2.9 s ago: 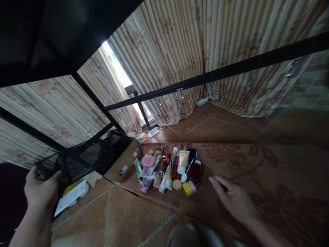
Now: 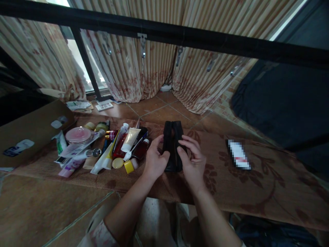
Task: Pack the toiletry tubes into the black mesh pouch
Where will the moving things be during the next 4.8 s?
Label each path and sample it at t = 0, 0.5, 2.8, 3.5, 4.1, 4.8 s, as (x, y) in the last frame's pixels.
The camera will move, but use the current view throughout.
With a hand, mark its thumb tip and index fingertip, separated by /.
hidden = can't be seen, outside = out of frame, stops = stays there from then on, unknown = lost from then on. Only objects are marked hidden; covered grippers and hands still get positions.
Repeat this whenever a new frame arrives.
right hand: (181, 148)/(179, 143) (171, 154)/(167, 152) stops

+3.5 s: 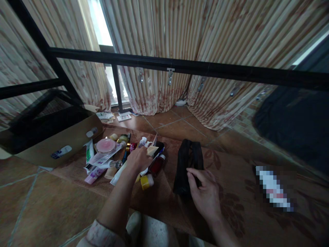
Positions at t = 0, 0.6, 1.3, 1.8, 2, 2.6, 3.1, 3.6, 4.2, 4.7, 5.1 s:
cream tube with white cap: (152, 151) (152, 153) (154, 151) (166, 155) (167, 156) (165, 155) (163, 156) stops
left hand: (149, 158)/(147, 153) (146, 159)/(147, 156) (154, 158)/(161, 147) (161, 144)/(175, 150) (161, 143)/(176, 153) (159, 141)/(171, 151) (159, 142)/(169, 149) (156, 142)/(167, 150) stops
right hand: (190, 175)/(187, 171) (189, 174)/(186, 171) (189, 174)/(185, 171) (193, 174)/(189, 170) (201, 172)/(199, 167) (205, 166)/(204, 161) (204, 164)/(203, 161) (204, 164)/(203, 162) (208, 164)/(207, 163) stops

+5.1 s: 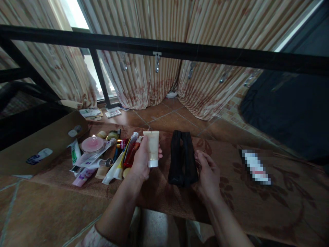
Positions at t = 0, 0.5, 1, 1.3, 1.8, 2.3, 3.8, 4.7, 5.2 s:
cream tube with white cap: (153, 149) (153, 149) (154, 149) (154, 149) (157, 150) (159, 149) (159, 143) stops
left hand: (146, 137)/(159, 143) (147, 136)/(160, 142) (148, 137)/(161, 143) (148, 137)/(160, 144) (154, 138)/(164, 144) (160, 138)/(165, 145) (167, 154)/(164, 148) (170, 152)/(164, 146) (171, 152)/(165, 146)
right hand: (199, 153)/(197, 152) (198, 153)/(196, 152) (197, 154)/(196, 152) (197, 154)/(196, 152) (195, 153)/(194, 151) (192, 155)/(193, 150) (193, 156)/(189, 150) stops

